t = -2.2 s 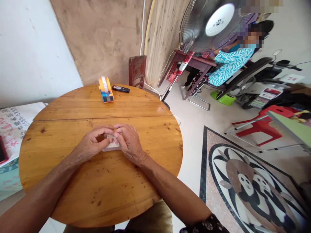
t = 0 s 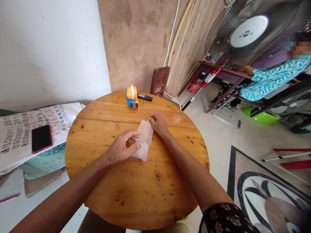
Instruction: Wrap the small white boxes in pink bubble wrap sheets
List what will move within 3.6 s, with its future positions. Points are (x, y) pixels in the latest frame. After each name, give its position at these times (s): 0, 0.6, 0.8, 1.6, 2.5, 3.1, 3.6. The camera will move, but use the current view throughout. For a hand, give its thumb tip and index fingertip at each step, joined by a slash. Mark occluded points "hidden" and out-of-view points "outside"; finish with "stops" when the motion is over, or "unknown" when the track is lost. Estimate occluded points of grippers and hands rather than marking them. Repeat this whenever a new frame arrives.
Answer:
pink bubble wrap sheet: (143, 140) (142, 139) (144, 138) (144, 137) (140, 140) (136, 142) (134, 144)
left hand: (138, 145)/(140, 136) (136, 142)/(136, 138) (128, 136)/(128, 137) (134, 142)/(136, 137) (132, 155)/(136, 156) (139, 160)/(140, 128) (138, 163)/(141, 132)
right hand: (150, 118)/(150, 118) (149, 140)/(147, 132) (161, 140)/(157, 136) (159, 137)/(159, 131) (159, 138)/(159, 134) (160, 140)/(159, 138) (146, 153)/(142, 139)

